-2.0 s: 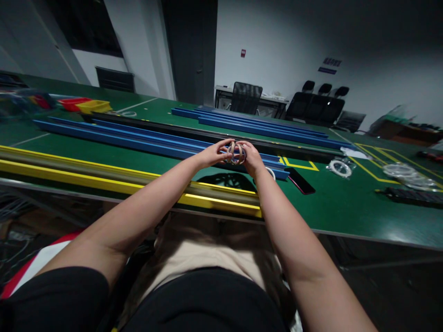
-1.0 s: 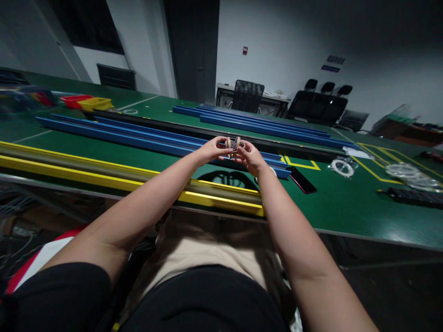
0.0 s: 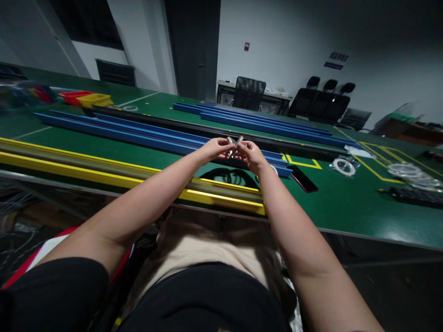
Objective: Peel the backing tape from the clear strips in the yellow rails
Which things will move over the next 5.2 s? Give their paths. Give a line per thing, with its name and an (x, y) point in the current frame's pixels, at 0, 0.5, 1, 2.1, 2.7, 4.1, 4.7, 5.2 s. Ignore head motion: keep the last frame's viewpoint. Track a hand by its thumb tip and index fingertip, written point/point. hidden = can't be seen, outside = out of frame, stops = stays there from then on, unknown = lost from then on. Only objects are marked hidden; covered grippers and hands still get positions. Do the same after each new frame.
left hand: (237, 146)/(236, 146) (238, 150)/(237, 142) (237, 152)/(238, 138) (237, 147)/(235, 134) (234, 151)/(232, 137) (226, 139)/(223, 141) (233, 150)/(227, 148) (233, 150)/(234, 141)

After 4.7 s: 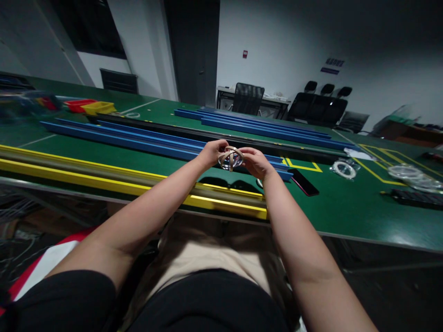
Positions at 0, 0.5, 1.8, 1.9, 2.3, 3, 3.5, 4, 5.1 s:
bunch of thin tape rings: (231, 159) (234, 156) (233, 151) (233, 151) (236, 146) (236, 146) (237, 148) stops
left hand: (234, 155)/(228, 154) (233, 155)/(235, 146) (235, 152)/(231, 146) (236, 152)/(231, 147) (233, 146)/(232, 135) (234, 150)/(229, 141) (234, 146)/(229, 143) (234, 149)/(229, 146) (233, 154)/(230, 149)
right hand: (239, 155)/(237, 150) (244, 149)/(241, 151) (235, 151)/(237, 145) (236, 150)/(237, 146) (245, 144)/(248, 142) (241, 146)/(243, 139) (240, 148)/(243, 142) stops

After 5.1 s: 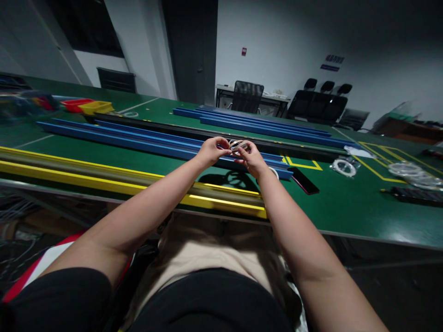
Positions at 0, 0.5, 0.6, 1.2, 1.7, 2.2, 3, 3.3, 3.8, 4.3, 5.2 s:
bunch of thin tape rings: (237, 148) (238, 146) (240, 145) (233, 154) (232, 160) (232, 156) (233, 152) (232, 154) (231, 157) (230, 161) (230, 164)
left hand: (233, 153)/(229, 148) (234, 148)/(231, 144) (233, 147)/(231, 141) (231, 147)/(230, 143) (231, 158)/(229, 155) (231, 159)/(232, 153) (231, 151)/(232, 146) (230, 150)/(232, 147) (229, 152)/(235, 148) (231, 155)/(233, 154) (227, 158)/(230, 157)
right hand: (238, 147)/(242, 143) (242, 144)/(244, 142) (245, 141)/(243, 142) (236, 154)/(240, 140) (230, 168)/(228, 152) (230, 164)/(231, 150) (233, 158)/(238, 145) (230, 159)/(231, 143) (228, 160)/(230, 147) (228, 164)/(230, 150) (230, 160)/(233, 156)

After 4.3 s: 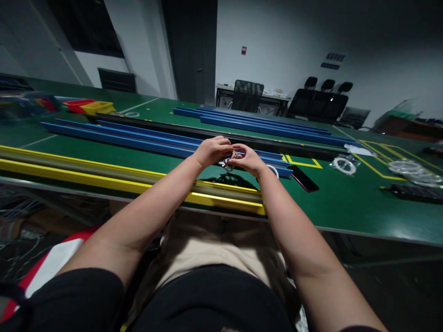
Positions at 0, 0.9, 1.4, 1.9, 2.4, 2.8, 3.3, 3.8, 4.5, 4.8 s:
bunch of thin tape rings: (230, 160) (230, 163) (232, 155) (231, 149) (232, 150) (232, 149) (229, 149) (220, 147) (210, 149) (210, 149)
single thin tape ring: hidden hidden hidden hidden hidden hidden (239, 147) (239, 152) (236, 156) (236, 156)
white tape roll: (271, 172) (271, 172) (271, 172) (271, 172) (271, 172) (271, 172) (271, 172) (271, 172) (269, 175) (275, 182)
long yellow rail: (123, 180) (123, 180) (123, 180) (123, 180) (123, 180) (123, 180) (123, 180) (123, 180) (123, 180) (133, 185)
left hand: (231, 153)/(233, 152) (227, 157)/(230, 156) (233, 147)/(233, 146) (234, 152)/(226, 149) (234, 158)/(232, 144) (234, 156)/(230, 144) (234, 154)/(231, 144) (223, 144)/(222, 141) (216, 194)/(222, 174) (195, 201)/(194, 179)
right hand: (229, 163)/(230, 149) (230, 158)/(233, 155) (233, 152)/(238, 147) (237, 148)/(237, 143) (239, 150)/(239, 144) (239, 149)/(239, 143) (240, 147)/(244, 134) (246, 150)/(243, 145) (281, 182)/(272, 179) (278, 190)/(273, 188)

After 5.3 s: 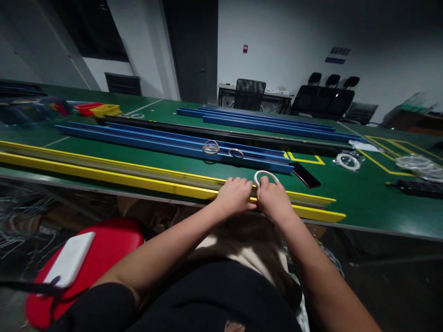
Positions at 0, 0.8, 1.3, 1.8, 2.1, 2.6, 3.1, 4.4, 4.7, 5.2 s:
white tape roll: (266, 180) (274, 177) (314, 181) (264, 176) (273, 173) (292, 181) (258, 198) (249, 199) stops
long yellow rail: (170, 183) (228, 189) (272, 197) (303, 204) (313, 205) (337, 210) (337, 207) stops
left hand: (256, 207)/(249, 189) (235, 196)/(226, 181) (213, 195)/(211, 172) (249, 200)/(236, 185) (260, 203)/(252, 183) (234, 194)/(227, 181) (251, 197)/(257, 193) (238, 203)/(245, 199) (240, 205)/(246, 205) (240, 203)/(240, 209)
right hand: (260, 187)/(261, 186) (278, 181)/(278, 183) (310, 188)/(309, 191) (271, 181)/(271, 183) (273, 180)/(273, 183) (296, 186)/(293, 189) (268, 204)/(265, 202) (266, 202)/(260, 197) (264, 200)/(258, 198) (261, 205)/(257, 202)

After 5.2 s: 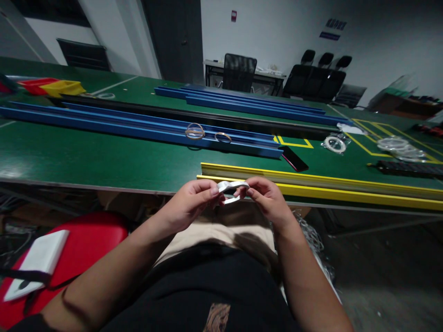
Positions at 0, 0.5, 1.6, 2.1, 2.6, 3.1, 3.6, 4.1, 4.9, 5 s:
white tape roll: (233, 190) (233, 187) (250, 167) (261, 177) (266, 174) (271, 170) (277, 174) (284, 178) hidden hidden
long yellow rail: (322, 188) (322, 188) (322, 188) (322, 188) (322, 188) (322, 188) (322, 188) (317, 190) (296, 188) (285, 186)
left hand: (222, 191)/(223, 198) (205, 179)/(213, 177) (211, 164)/(205, 160) (208, 169)/(199, 167) (204, 171)/(195, 168) (204, 170)/(201, 167) (214, 174)/(218, 172) (225, 176)/(227, 174) (186, 172)/(184, 172) (197, 173)/(196, 172)
right hand: (246, 192)/(242, 189) (247, 190)/(246, 188) (240, 169)/(240, 168) (242, 174)/(250, 168) unknown

